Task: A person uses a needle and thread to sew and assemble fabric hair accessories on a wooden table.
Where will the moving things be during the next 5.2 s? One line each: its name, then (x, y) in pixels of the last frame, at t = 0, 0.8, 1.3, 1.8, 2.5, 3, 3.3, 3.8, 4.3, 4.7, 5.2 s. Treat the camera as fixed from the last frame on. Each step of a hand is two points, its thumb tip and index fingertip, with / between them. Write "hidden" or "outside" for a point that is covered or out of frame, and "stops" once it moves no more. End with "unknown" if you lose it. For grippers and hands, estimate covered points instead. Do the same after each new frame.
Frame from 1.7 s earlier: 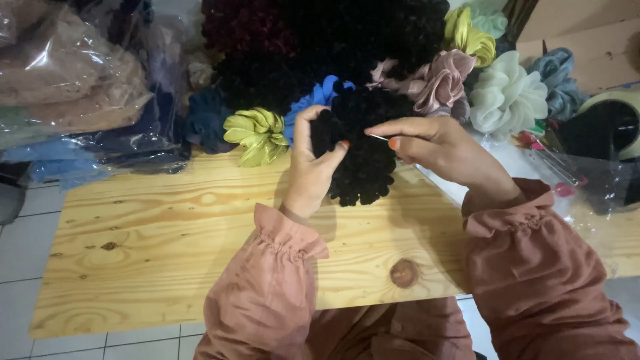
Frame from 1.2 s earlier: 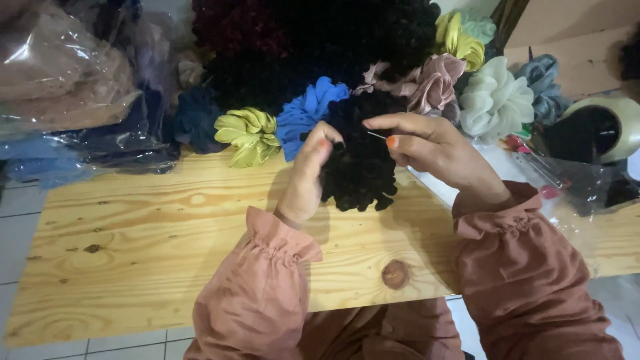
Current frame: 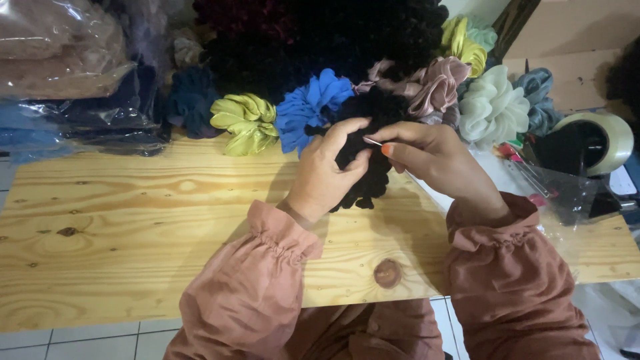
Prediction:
sewing needle: (373, 142) (369, 157) (376, 138) (379, 134) (390, 135) (389, 131) (384, 131) (379, 132) (383, 121) (378, 133) (400, 139)
left hand: (371, 152)/(369, 119) (352, 132)/(332, 111) (353, 142)/(346, 117) (344, 142)/(343, 115) (343, 138)/(328, 134) (364, 147)/(344, 144) (363, 149)/(345, 147) (352, 149)/(346, 122) (358, 149)/(348, 139) (334, 137)/(330, 122) (327, 137)/(328, 119)
right hand: (389, 145)/(368, 133) (386, 161)/(363, 137) (392, 143)/(369, 129) (395, 140)/(373, 128) (411, 144)/(386, 132) (405, 139)/(384, 135) (396, 137)/(379, 132) (394, 137)/(373, 122) (395, 129)/(374, 115) (391, 139)/(372, 126) (411, 143)/(387, 130)

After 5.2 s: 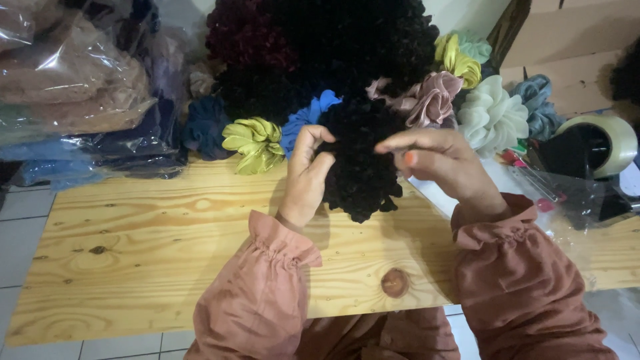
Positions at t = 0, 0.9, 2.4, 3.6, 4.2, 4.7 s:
sewing needle: (394, 152) (375, 156) (378, 158) (391, 138) (377, 168) (384, 148)
left hand: (328, 153)/(328, 137) (353, 157)/(337, 143) (347, 154)/(348, 157) (359, 167)/(348, 159) (356, 169)/(368, 134) (351, 169)/(357, 156)
right hand: (405, 155)/(381, 144) (387, 161)/(367, 148) (397, 161)/(371, 150) (403, 143)/(382, 134) (397, 170)/(369, 156) (400, 153)/(374, 148)

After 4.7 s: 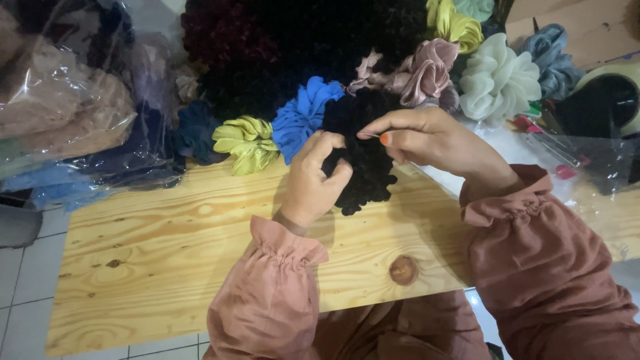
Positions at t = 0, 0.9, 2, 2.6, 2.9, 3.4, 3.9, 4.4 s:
sewing needle: (372, 135) (367, 134) (363, 157) (361, 158) (370, 143) (366, 139) (365, 135) (365, 132)
left hand: (344, 159)/(348, 146) (340, 150)/(335, 145) (329, 145)/(315, 142) (346, 148)/(322, 138) (334, 146)/(323, 137) (329, 143)/(322, 134) (324, 145)/(321, 136) (321, 147)/(318, 137)
right hand: (389, 139)/(362, 136) (383, 138)/(358, 125) (381, 159)/(354, 145) (382, 159)/(352, 142) (388, 144)/(358, 129) (385, 142)/(358, 128) (383, 140)/(355, 129) (381, 135)/(356, 124)

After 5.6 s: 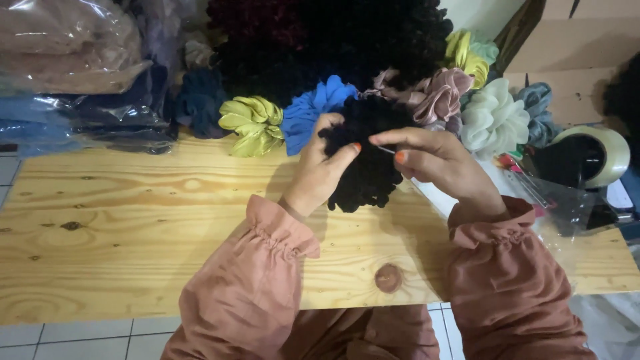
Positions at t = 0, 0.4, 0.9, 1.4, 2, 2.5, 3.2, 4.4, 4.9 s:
black ruffled fabric scrunchie: (364, 153) (366, 154) (366, 146) (368, 143) (365, 147) (364, 148) (365, 149) (368, 137) (373, 143)
sewing needle: (386, 150) (382, 140) (385, 136) (391, 131) (386, 137) (386, 143) (383, 146) (403, 135) (373, 158)
left hand: (358, 141)/(345, 120) (361, 146)/(354, 124) (350, 139)/(343, 116) (369, 157)/(363, 145) (361, 148)/(347, 142) (361, 145)/(351, 120) (341, 140)/(335, 126) (352, 139)/(334, 124) (341, 127)/(338, 127)
right hand: (402, 153)/(376, 137) (399, 145)/(375, 132) (400, 142)/(379, 132) (403, 140)/(383, 120) (403, 145)/(381, 124) (401, 149)/(378, 131) (397, 149)/(373, 136) (417, 141)/(394, 117) (387, 162)/(373, 145)

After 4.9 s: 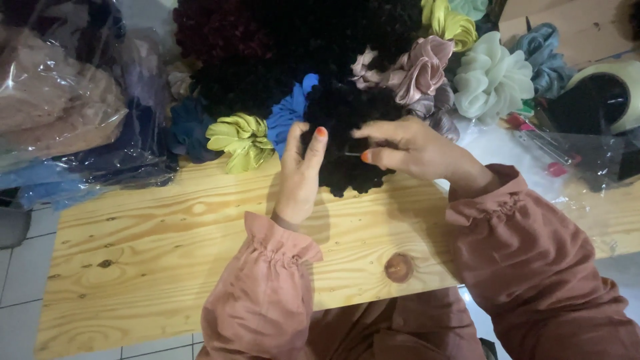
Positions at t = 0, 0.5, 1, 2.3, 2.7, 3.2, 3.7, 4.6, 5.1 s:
sewing needle: (353, 154) (369, 142) (362, 128) (357, 139) (359, 140) (358, 144) (359, 137) (365, 140) (358, 148)
left hand: (315, 129)/(314, 129) (336, 152)/(317, 128) (339, 159)/(327, 133) (333, 151)/(322, 138) (326, 147)/(314, 117) (332, 145)/(320, 127) (332, 147)/(323, 127) (324, 142)/(321, 122) (323, 137)/(326, 143)
right hand: (368, 155)/(350, 141) (385, 144)/(353, 136) (381, 134)/(354, 122) (373, 140)/(351, 130) (375, 141)/(350, 135) (376, 145)/(349, 129) (377, 141)/(351, 131) (378, 143)/(356, 132) (374, 152)/(350, 134)

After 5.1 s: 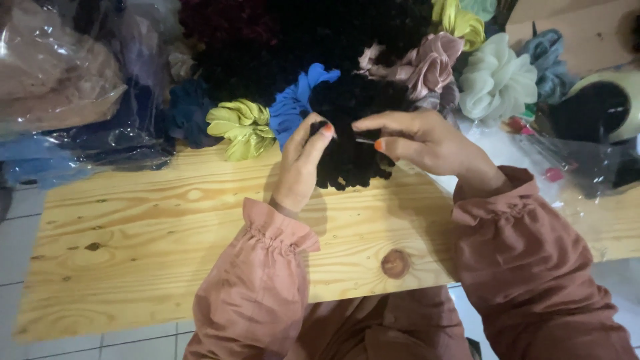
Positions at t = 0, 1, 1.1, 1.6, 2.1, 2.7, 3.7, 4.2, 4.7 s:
sewing needle: (365, 141) (349, 113) (350, 113) (349, 115) (355, 111) (359, 116) (355, 126) (366, 119) (357, 125)
left hand: (329, 127)/(332, 134) (342, 139)/(327, 120) (342, 138)/(325, 109) (342, 137)/(325, 96) (340, 137)/(324, 97) (333, 132)/(304, 75) (333, 130)/(314, 108) (342, 140)/(337, 122) (348, 132)/(331, 133)
right hand: (381, 145)/(357, 126) (364, 115)/(347, 110) (365, 115)/(349, 109) (365, 117)/(345, 111) (370, 116)/(353, 108) (373, 122)/(352, 109) (373, 131)/(351, 126) (385, 126)/(359, 113) (375, 129)/(350, 123)

